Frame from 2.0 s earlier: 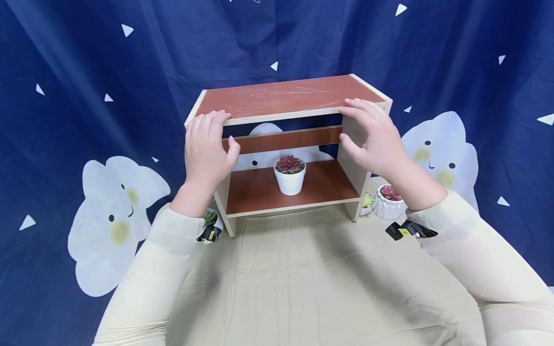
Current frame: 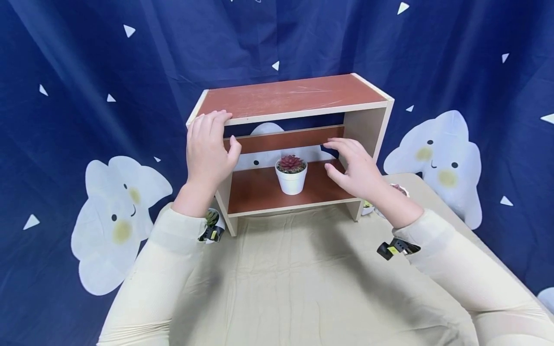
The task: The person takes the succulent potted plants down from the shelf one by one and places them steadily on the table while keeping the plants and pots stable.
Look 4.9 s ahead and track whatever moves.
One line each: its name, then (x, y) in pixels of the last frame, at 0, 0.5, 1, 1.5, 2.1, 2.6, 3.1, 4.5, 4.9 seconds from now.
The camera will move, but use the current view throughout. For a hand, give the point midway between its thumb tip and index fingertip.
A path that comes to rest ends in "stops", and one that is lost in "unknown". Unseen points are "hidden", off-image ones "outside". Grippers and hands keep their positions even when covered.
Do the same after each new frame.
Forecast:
right hand: (324, 155) (318, 161) (313, 164) (308, 167) (304, 165) (302, 164) (300, 164) (295, 163) (294, 164)

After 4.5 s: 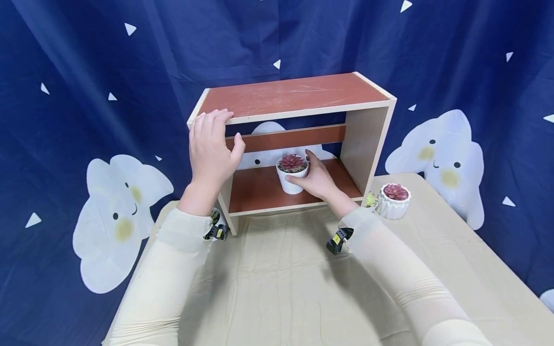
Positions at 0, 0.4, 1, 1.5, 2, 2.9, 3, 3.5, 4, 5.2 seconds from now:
red succulent in smooth white pot: (293, 175) (293, 174) (292, 174) (293, 174) (293, 175) (295, 179) (295, 179) (295, 181) (297, 184) (303, 187)
right hand: (296, 163) (295, 163) (293, 166) (292, 167) (293, 167) (295, 171) (295, 172) (295, 174) (296, 176) (303, 180)

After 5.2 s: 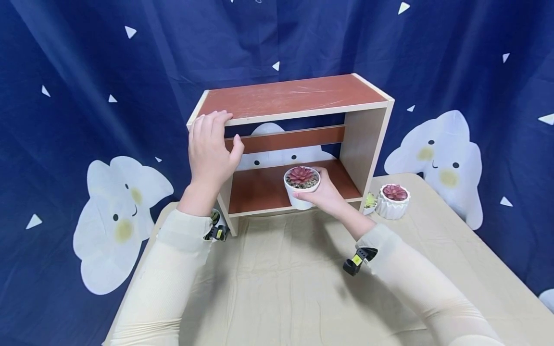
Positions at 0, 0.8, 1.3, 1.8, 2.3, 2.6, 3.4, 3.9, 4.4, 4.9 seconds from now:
red succulent in smooth white pot: (302, 187) (311, 186) (317, 185) (325, 183) (341, 180) (347, 179) (365, 177) (377, 180) (392, 181) (405, 181)
right hand: (302, 181) (312, 179) (319, 178) (327, 176) (342, 174) (348, 171) (367, 170) (379, 172) (394, 174) (407, 175)

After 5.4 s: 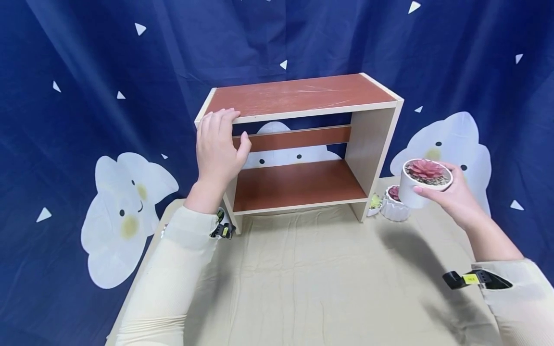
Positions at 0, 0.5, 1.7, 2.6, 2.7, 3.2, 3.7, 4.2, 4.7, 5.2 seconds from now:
red succulent in smooth white pot: (424, 183) (430, 185) (437, 196) (438, 201) (438, 202) (436, 205) (436, 207) stops
right hand: (419, 178) (428, 181) (436, 191) (440, 197) (440, 197) (437, 201) (437, 203) stops

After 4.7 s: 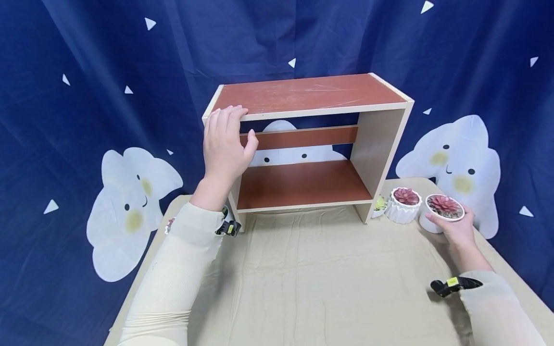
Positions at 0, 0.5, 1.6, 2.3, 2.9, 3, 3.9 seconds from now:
right hand: (445, 210) (445, 210) (455, 208) (455, 198) (450, 189) (449, 188) (442, 178)

